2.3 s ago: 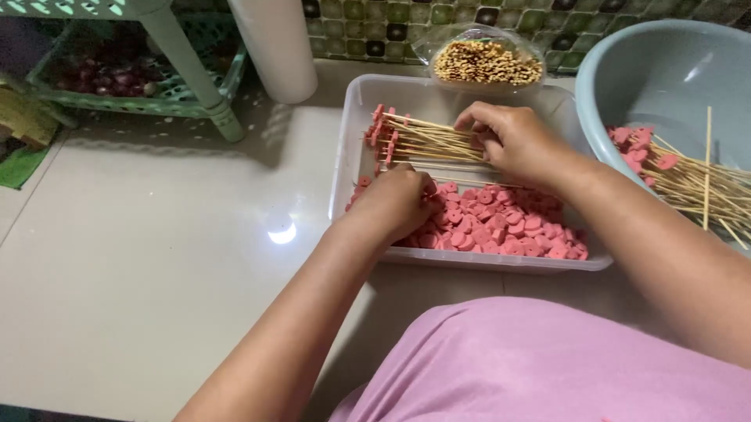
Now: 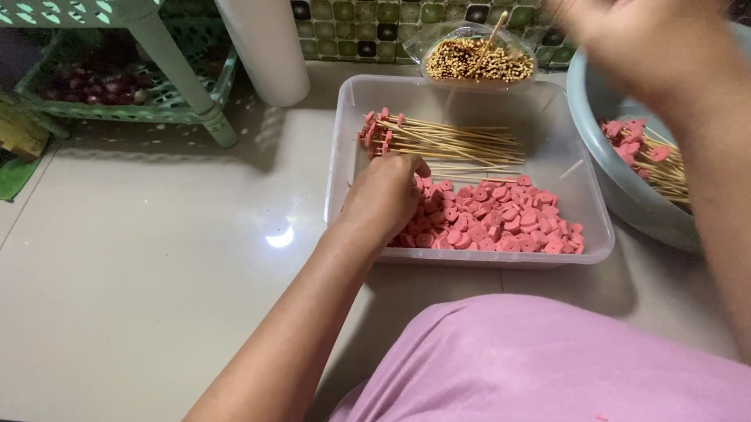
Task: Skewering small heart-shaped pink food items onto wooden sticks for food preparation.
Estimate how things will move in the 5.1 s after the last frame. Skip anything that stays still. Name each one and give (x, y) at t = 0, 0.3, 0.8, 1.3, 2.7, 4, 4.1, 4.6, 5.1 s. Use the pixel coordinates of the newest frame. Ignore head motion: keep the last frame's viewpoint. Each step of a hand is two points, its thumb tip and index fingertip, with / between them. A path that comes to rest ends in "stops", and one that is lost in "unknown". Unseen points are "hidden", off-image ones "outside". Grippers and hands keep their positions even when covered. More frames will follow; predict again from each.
large bunch of skewers with pink slices: (444, 140) (444, 140) (444, 140) (444, 140) (444, 140) (444, 140) (444, 140) (426, 141) (418, 140)
wooden skewer: (498, 28) (495, 51) (471, 117) (542, 162) (457, 173) (451, 144) (451, 135) hidden hidden
pink food slice: hidden hidden hidden hidden (390, 132) (399, 124) (392, 114) (384, 103) (384, 103)
left hand: (405, 192)/(420, 176) (408, 187)/(427, 163) (406, 181)/(423, 163) (407, 171)/(415, 150) (400, 148)/(390, 104) (387, 157)/(384, 111) (383, 154)/(376, 110) (411, 204)/(401, 190) (403, 208)/(399, 194)
right hand: (523, 27)/(530, 27) (506, 56)/(496, 50) (468, 86)/(456, 111) (549, 176)/(516, 121) (508, 217)/(477, 180) (499, 173)/(462, 145) (497, 158)/(461, 131) (454, 168)/(454, 143) (445, 157)/(451, 146)

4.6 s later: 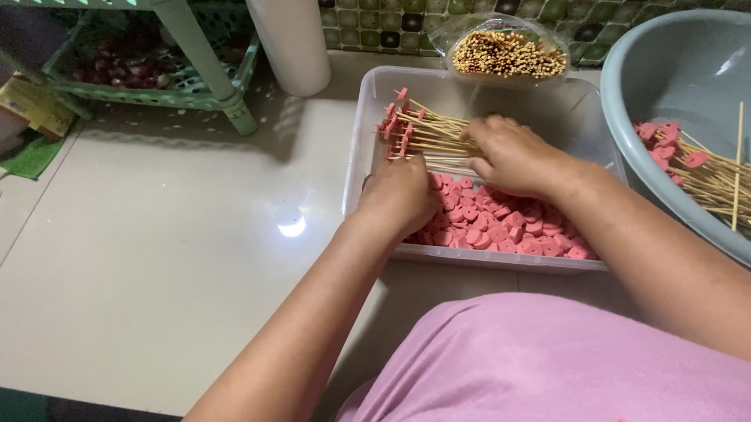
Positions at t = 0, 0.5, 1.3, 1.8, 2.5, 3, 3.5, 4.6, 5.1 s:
large bunch of skewers with pink slices: (448, 132) (439, 132) (457, 89) (547, 83) outside (704, 151) (679, 156) stops
small bunch of skewers with pink slices: hidden hidden (468, 147) (468, 147) (468, 147) (468, 147) (468, 147) (414, 143) (424, 119)
pink food slice: (402, 94) (402, 95) (425, 39) hidden hidden hidden hidden hidden hidden
left hand: (427, 198)/(416, 183) (420, 201)/(415, 187) (414, 164)/(419, 153) (401, 1)/outside outside (712, 108)/(678, 116) (572, 19)/(563, 20) (287, 29)/(362, 68) (256, 8)/(321, 16)
right hand: (472, 162)/(472, 137) (463, 151)/(469, 140) (490, 110)/(488, 105) (574, 111)/(579, 104) outside (740, 183)/(719, 154) (621, 87)/(607, 69) (433, 161)/(434, 132) (447, 134)/(455, 144)

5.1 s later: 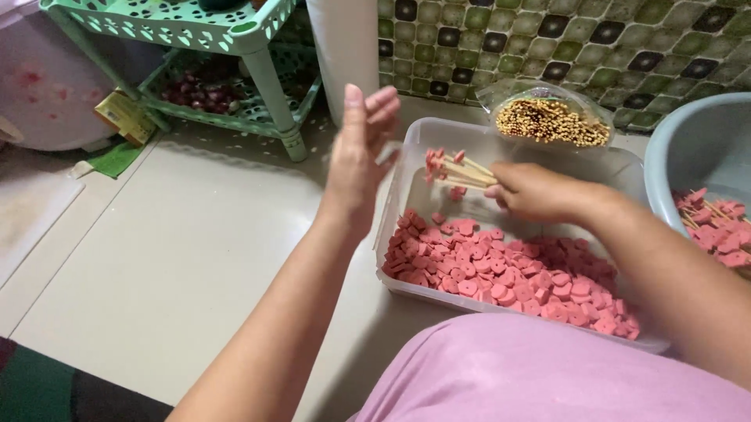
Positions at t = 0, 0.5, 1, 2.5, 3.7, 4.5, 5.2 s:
small bunch of skewers with pink slices: (472, 175) (537, 154) outside hidden hidden hidden hidden
wooden skewer: hidden hidden hidden hidden hidden (626, 113) (555, 163)
left hand: (346, 88)/(393, 86) (557, 83)/(572, 112) outside (485, 238)/(486, 225) (494, 237)/(492, 219) (481, 213)/(492, 209) (487, 194)/(496, 180)
right hand: (493, 193)/(500, 202) (582, 176)/(563, 188) outside (526, 115)/(533, 114) (554, 131)/(559, 127) (690, 78)/(677, 74) (560, 215)/(540, 205)

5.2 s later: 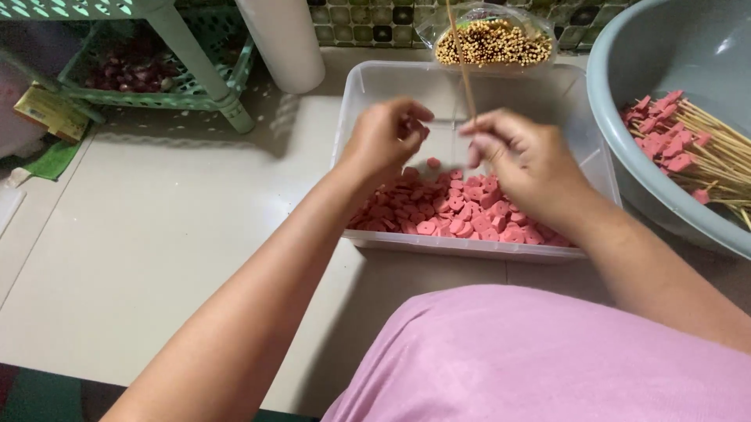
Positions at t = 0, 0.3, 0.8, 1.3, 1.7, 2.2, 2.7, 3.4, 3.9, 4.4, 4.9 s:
wooden skewer: (465, 82) (469, 131) (471, 134) (470, 139) (470, 142) (466, 117) (463, 132) (469, 131) stops
wooden skewer: hidden hidden hidden hidden hidden hidden hidden hidden (497, 34) (518, 20) (546, 3)
pink food slice: hidden (415, 110) (412, 108) (405, 112) (414, 119) (404, 113) (403, 126) stops
left hand: (418, 134)/(426, 118) (416, 111)/(416, 92) (408, 114)/(408, 86) (412, 122)/(416, 92) (411, 131)/(418, 91) (440, 176)/(426, 161) (455, 184)/(452, 153) (457, 199)/(453, 183) (448, 189)/(450, 182) (442, 171)/(448, 163) (442, 170)/(448, 160)
right hand: (483, 140)/(463, 133) (519, 160)/(493, 133) (517, 169)/(494, 144) (515, 172)/(494, 151) (515, 174)/(493, 149) (512, 128)/(493, 136) (486, 146)/(484, 134) (495, 58)/(493, 45) (504, 25)/(500, 21) (565, 27)/outside outside

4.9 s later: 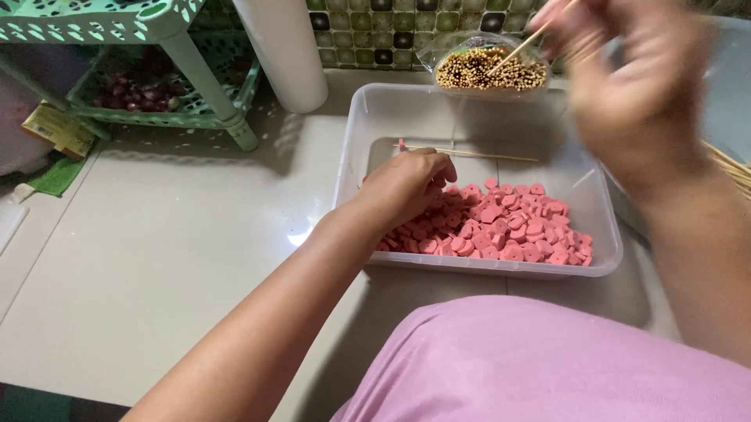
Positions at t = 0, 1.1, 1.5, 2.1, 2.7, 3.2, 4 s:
wooden skewer: (530, 39) (485, 150) (480, 156) (481, 154) (475, 159) (465, 149) (479, 159)
pink food slice: hidden (411, 130) (413, 132) (410, 131) (405, 138) stops
left hand: (438, 189)/(443, 179) (413, 144)/(415, 132) (411, 141)/(414, 123) (408, 141)/(411, 125) (412, 141)/(410, 139) (433, 207)/(424, 194) (432, 205)/(435, 204)
right hand: (558, 22)/(544, 28) (555, 184)/(523, 159) (555, 187)/(525, 167) (560, 190)/(525, 167) (551, 191)/(517, 170) (519, 161)/(500, 166) (497, 94)/(496, 77)

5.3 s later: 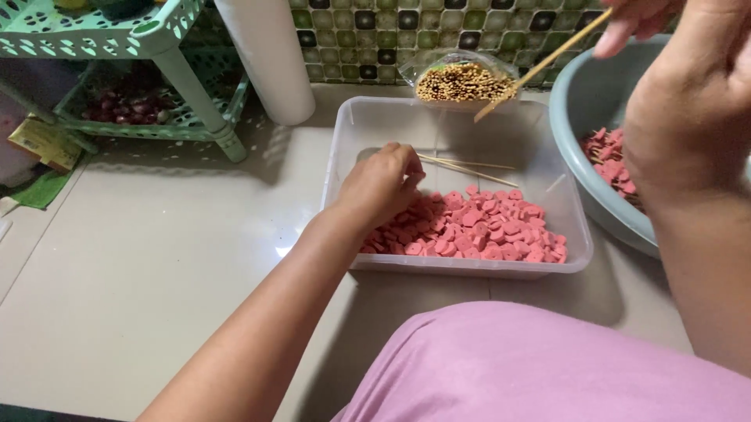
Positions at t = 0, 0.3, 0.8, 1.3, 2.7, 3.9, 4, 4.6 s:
wooden skewer: (549, 60) (506, 137) (462, 183) (455, 184) (446, 189) (454, 212) (454, 213) (449, 198)
pink food slice: hidden (416, 145) (411, 173) (408, 177) (408, 181) hidden hidden hidden
left hand: (411, 180)/(410, 174) (420, 150)/(410, 152) (406, 176)/(402, 172) (408, 180)/(403, 179) (403, 184)/(399, 183) (404, 202)/(396, 208) (404, 201)/(395, 208) (401, 191)/(387, 193)
right hand: outside (593, 76)/(605, 57) (518, 183)/(517, 174) (507, 195)/(504, 191) (480, 192)/(485, 186) (501, 220)/(496, 216) (501, 219)/(495, 215) (497, 211)/(491, 210)

